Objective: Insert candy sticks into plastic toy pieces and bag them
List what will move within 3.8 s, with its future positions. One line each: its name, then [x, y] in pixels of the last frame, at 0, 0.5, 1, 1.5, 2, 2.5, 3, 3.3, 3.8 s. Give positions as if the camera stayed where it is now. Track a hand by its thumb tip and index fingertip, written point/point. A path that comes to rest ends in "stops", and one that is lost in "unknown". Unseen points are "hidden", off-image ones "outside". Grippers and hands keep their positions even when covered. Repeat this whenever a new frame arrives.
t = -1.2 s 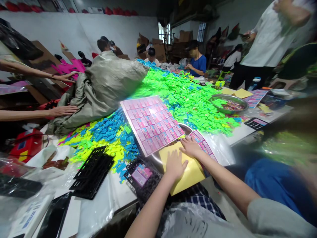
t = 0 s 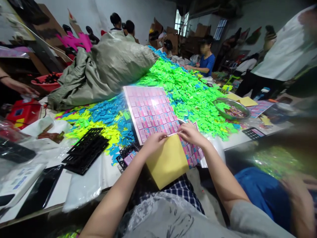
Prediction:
yellow backing paper sheet: [167, 162] [167, 166] [169, 168] [169, 168] [170, 169] [171, 169] [170, 170] [170, 174] [166, 167]
left hand: [166, 138]/[169, 137] [164, 139]/[168, 134] [166, 135]/[164, 140] [165, 138]/[162, 142] [165, 140]/[162, 144] [165, 141]/[162, 144] [165, 141]/[162, 145] [165, 141]/[162, 144] [162, 141]/[157, 145]
right hand: [178, 134]/[177, 133] [172, 138]/[172, 128] [171, 139]/[170, 132] [171, 135]/[169, 132] [172, 134]/[168, 131] [172, 134]/[168, 131] [169, 137]/[168, 134] [168, 137]/[169, 139] [167, 136]/[167, 137]

